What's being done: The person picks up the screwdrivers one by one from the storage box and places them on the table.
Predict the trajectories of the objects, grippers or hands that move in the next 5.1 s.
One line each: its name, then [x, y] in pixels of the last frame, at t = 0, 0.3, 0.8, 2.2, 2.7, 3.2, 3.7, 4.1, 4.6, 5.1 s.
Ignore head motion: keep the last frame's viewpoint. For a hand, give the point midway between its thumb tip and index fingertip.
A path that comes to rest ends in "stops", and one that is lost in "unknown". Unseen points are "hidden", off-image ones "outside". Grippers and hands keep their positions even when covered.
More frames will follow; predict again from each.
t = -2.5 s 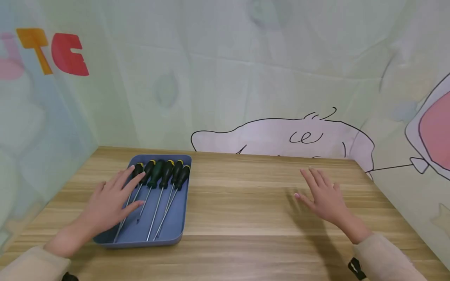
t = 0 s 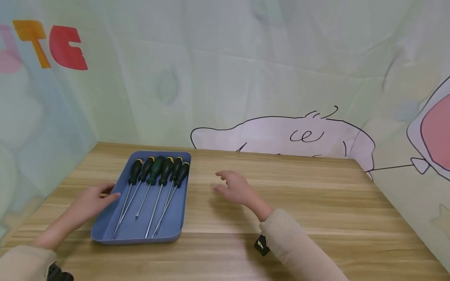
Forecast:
blue plastic storage tray: [148, 197] [148, 197] [148, 198] [154, 199] [166, 200] [181, 201] [192, 202] [200, 204] [211, 204] [221, 205]
short green-handled flathead screwdriver: [150, 183] [150, 183] [150, 183] [155, 184] [166, 185] [179, 187] [189, 188] [197, 189] [207, 190] [216, 191]
left hand: [112, 188] [112, 188] [111, 187] [116, 189] [128, 191] [142, 193] [154, 195] [162, 197] [173, 198] [183, 199]
right hand: [207, 179] [199, 181] [187, 183] [182, 190] [194, 191] [207, 193] [218, 195] [225, 196] [236, 197] [244, 199]

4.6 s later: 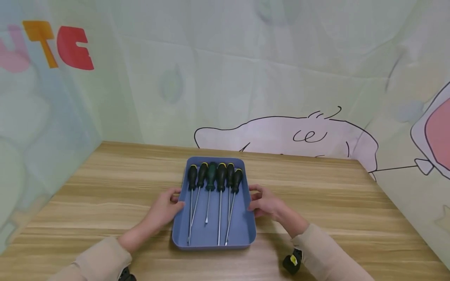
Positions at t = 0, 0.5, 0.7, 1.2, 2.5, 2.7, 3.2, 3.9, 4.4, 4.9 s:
blue plastic storage tray: [214, 203] [225, 204] [228, 204] [236, 204] [241, 203] stops
short green-handled flathead screwdriver: [210, 189] [219, 190] [222, 190] [229, 190] [234, 189] stops
left hand: [177, 197] [187, 198] [190, 198] [197, 197] [201, 198] stops
right hand: [239, 197] [248, 199] [251, 199] [258, 199] [262, 197] [264, 193] [266, 187] [258, 179] [249, 177] [239, 177]

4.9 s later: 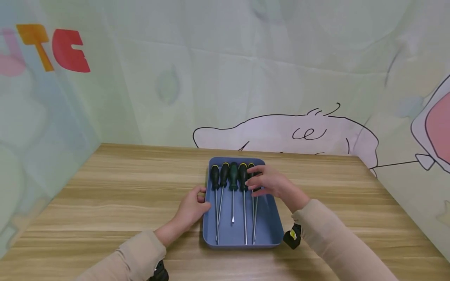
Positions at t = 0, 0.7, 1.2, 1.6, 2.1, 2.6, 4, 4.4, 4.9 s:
short green-handled flathead screwdriver: [233, 189] [233, 189] [231, 189] [231, 188] [231, 188] [232, 186] [234, 182] [237, 180] [241, 178]
right hand: [239, 176] [228, 180] [225, 180] [221, 184] [221, 181] [223, 179] [226, 173] [229, 171] [232, 169]

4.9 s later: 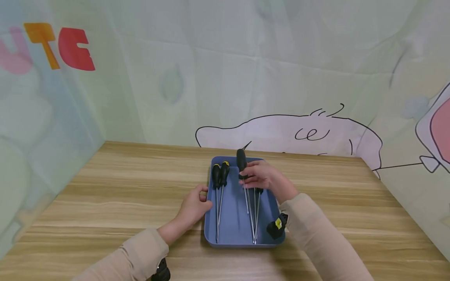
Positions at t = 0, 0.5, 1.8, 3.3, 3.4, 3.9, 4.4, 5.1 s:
short green-handled flathead screwdriver: [243, 178] [246, 178] [256, 177] [267, 179] [268, 179] [273, 181] [277, 181] [283, 183]
right hand: [234, 169] [237, 168] [247, 168] [258, 170] [259, 170] [264, 171] [267, 173] [274, 174]

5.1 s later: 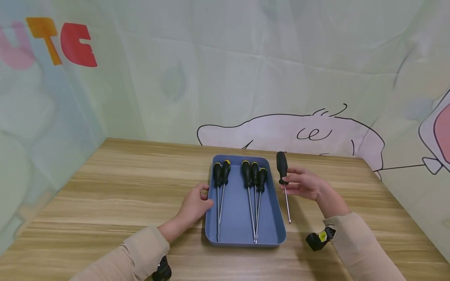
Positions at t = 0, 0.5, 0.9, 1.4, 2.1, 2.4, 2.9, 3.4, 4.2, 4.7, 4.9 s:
short green-handled flathead screwdriver: [284, 183] [286, 184] [289, 186] [292, 189] [290, 194] [289, 193] stops
right hand: [275, 174] [277, 175] [279, 177] [281, 181] [280, 185] [279, 185] [280, 186] [279, 185] [279, 178] [275, 173] [274, 172]

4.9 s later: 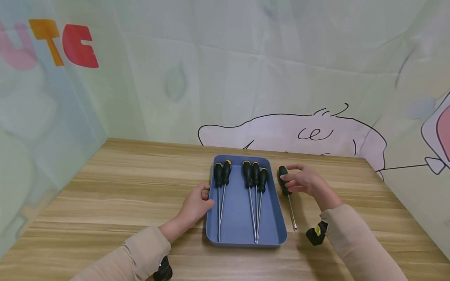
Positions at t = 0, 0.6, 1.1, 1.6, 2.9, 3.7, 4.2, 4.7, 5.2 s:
right hand: [275, 172] [269, 170] [266, 168] [261, 168] [247, 169] [241, 171] [235, 173] [231, 175] [226, 176]

